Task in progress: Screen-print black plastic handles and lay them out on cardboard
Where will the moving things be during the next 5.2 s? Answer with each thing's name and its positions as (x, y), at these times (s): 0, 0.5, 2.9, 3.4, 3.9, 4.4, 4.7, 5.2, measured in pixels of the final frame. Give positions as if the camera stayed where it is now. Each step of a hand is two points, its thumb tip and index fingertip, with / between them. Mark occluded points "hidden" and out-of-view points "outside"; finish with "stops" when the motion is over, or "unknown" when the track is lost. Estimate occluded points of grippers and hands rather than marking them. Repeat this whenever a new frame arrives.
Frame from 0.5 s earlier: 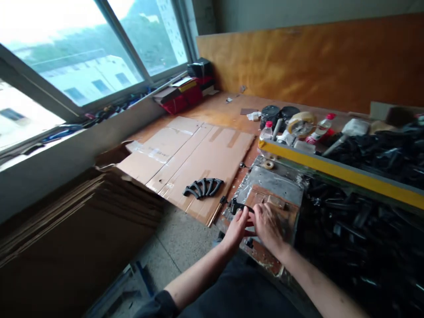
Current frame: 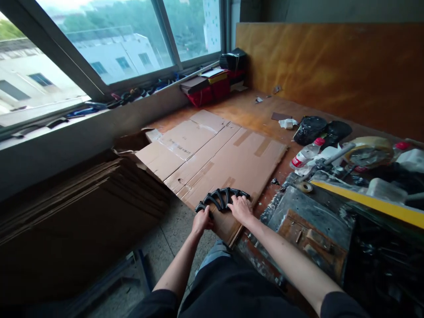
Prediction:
aluminium screen-printing frame with yellow edge: (371, 199) (371, 199) (371, 199) (371, 199) (382, 231) (299, 243) (298, 242) (302, 244)
small ink-covered squeegee: (387, 190) (387, 190) (387, 190) (387, 190) (387, 190) (387, 190) (339, 237) (335, 259)
bunch of black plastic handles: (220, 198) (222, 182) (246, 131) stops
black plastic handle: (202, 206) (205, 177) (233, 129) stops
black plastic handle: hidden hidden outside (325, 256) (317, 243) hidden hidden hidden
left hand: (208, 206)/(212, 217) (212, 183)/(207, 190) unknown
right hand: (230, 205)/(234, 202) (227, 201)/(228, 195) outside/(415, 317) (342, 269)/(325, 249) (300, 263)/(299, 244) (370, 242)/(380, 230) (333, 243)/(333, 242) (335, 269)/(326, 263)

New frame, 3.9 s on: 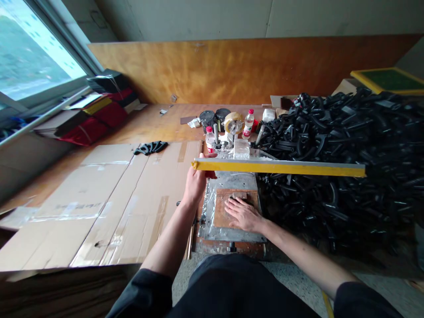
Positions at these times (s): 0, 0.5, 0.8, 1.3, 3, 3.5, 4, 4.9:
aluminium screen-printing frame with yellow edge: (268, 164) (245, 204) (244, 204) (245, 204) (263, 166) (268, 162) (251, 201) (245, 203)
small ink-covered squeegee: (242, 148) (242, 148) (237, 187) (237, 204) (238, 147) (238, 147) (238, 147) (234, 204)
black plastic handle: (236, 200) hidden hidden hidden hidden hidden (173, 213) (173, 213)
black plastic handle: hidden hidden hidden hidden (287, 182) (235, 206) hidden hidden
left hand: (200, 158)/(211, 157) (217, 207)/(213, 197) (217, 207)/(214, 199) (217, 207)/(214, 200) unknown
right hand: (229, 223)/(225, 210) (250, 179)/(250, 168) (239, 193)/(239, 192) (244, 209)/(239, 209) (285, 189)/(278, 187) (238, 203)/(242, 203) unknown

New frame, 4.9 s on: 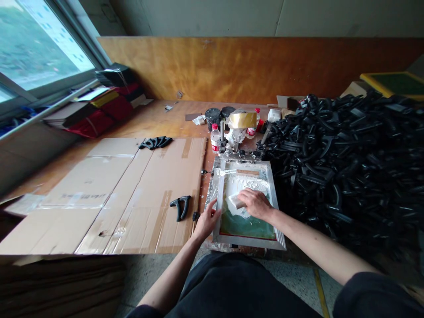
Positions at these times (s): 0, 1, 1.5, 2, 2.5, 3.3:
aluminium screen-printing frame with yellow edge: (248, 201) (271, 164) (271, 164) (275, 162) (251, 202) (247, 201)
small ink-covered squeegee: (238, 201) (245, 146) (245, 146) (245, 146) (245, 146) (241, 198)
black plastic handle: hidden (237, 199) (213, 203) (172, 209) stops
left hand: (219, 211)/(217, 201) (237, 200)/(242, 207) unknown
right hand: (246, 205)/(242, 205) (240, 205)/(243, 206) (281, 201)/(274, 193) (240, 199)/(249, 200) (281, 178)/(281, 176) (245, 205)/(242, 206)

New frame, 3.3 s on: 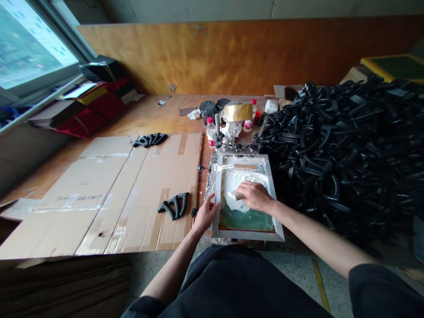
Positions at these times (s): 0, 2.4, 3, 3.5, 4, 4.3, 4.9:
aluminium screen-printing frame with yellow edge: (246, 195) (276, 152) (248, 197) (268, 169) (253, 195) (246, 197) (246, 197)
small ink-covered squeegee: (238, 194) (243, 138) (243, 138) (243, 138) (243, 138) (240, 175) (236, 197)
left hand: (218, 204)/(215, 195) (198, 155)/(207, 151) (216, 204)/(218, 198) (206, 164)/(214, 158) (212, 196)/(216, 191) (218, 206)/(215, 197) (218, 205)/(216, 198)
right hand: (243, 200)/(241, 201) (242, 196)/(245, 196) (281, 162)/(277, 159) (229, 217)/(226, 197) unknown

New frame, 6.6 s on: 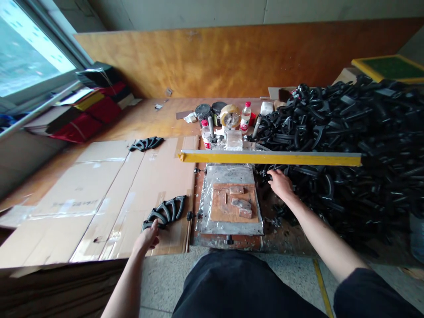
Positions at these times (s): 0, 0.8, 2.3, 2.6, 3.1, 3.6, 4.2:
aluminium screen-printing frame with yellow edge: (262, 157) (250, 192) (253, 189) (267, 159) stops
black plastic handle: (268, 176) hidden hidden (233, 196) (177, 225) (145, 231) (144, 233)
black plastic handle: hidden hidden hidden hidden hidden (268, 183) (229, 198)
left hand: (161, 220)/(158, 231) (200, 189)/(209, 186) (190, 179)/(207, 180) (192, 162)/(204, 157) (173, 218)/(181, 221) (155, 223)/(157, 233) (176, 209)/(165, 213)
right hand: (270, 181)/(267, 175) (271, 177)/(267, 178) (269, 148)/(267, 146) (243, 194)/(247, 193) (256, 190)/(253, 193) (269, 187)/(271, 183) (236, 197)/(238, 195)

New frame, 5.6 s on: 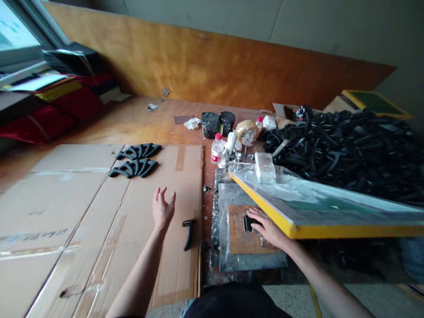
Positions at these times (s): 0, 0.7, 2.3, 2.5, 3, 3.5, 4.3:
aluminium screen-printing frame with yellow edge: (315, 203) (286, 234) (343, 223) (362, 219) (362, 219) (362, 219) (304, 246)
black plastic handle: (252, 223) hidden (291, 249) (285, 244) (244, 254) (202, 264) (202, 264)
black plastic handle: hidden hidden hidden hidden (301, 231) (258, 225) hidden
left hand: (173, 193)/(167, 188) (251, 236)/(245, 228) (245, 206)/(248, 194) (254, 214)/(250, 203) unknown

